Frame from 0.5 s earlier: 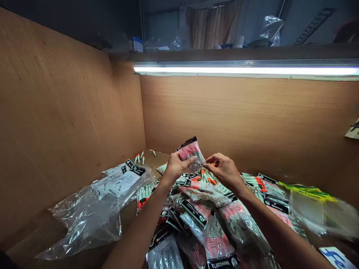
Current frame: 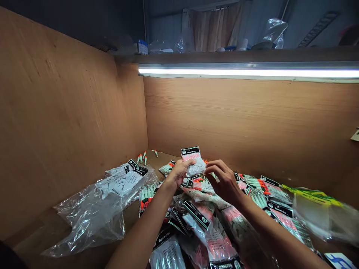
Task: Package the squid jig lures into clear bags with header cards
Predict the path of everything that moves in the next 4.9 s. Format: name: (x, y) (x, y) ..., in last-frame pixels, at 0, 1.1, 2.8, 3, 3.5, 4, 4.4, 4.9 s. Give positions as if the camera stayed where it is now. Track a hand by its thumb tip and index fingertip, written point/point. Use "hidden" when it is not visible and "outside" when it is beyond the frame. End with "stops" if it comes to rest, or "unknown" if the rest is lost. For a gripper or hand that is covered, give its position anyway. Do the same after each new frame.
clear lure packet with black header card: (193, 161) (203, 148) hidden (133, 176) stops
clear lure packet with black header card: hidden hidden (198, 187) (200, 181) (185, 170) (187, 163) (192, 156) (191, 158)
left hand: (198, 161)/(198, 161) (195, 172)/(187, 154) unknown
right hand: (206, 175)/(205, 171) (212, 137)/(208, 137) (210, 195)/(204, 181) (209, 188)/(205, 169) (199, 173)/(198, 167) (203, 169)/(203, 172) (206, 164)/(207, 165) (203, 166)/(205, 168)

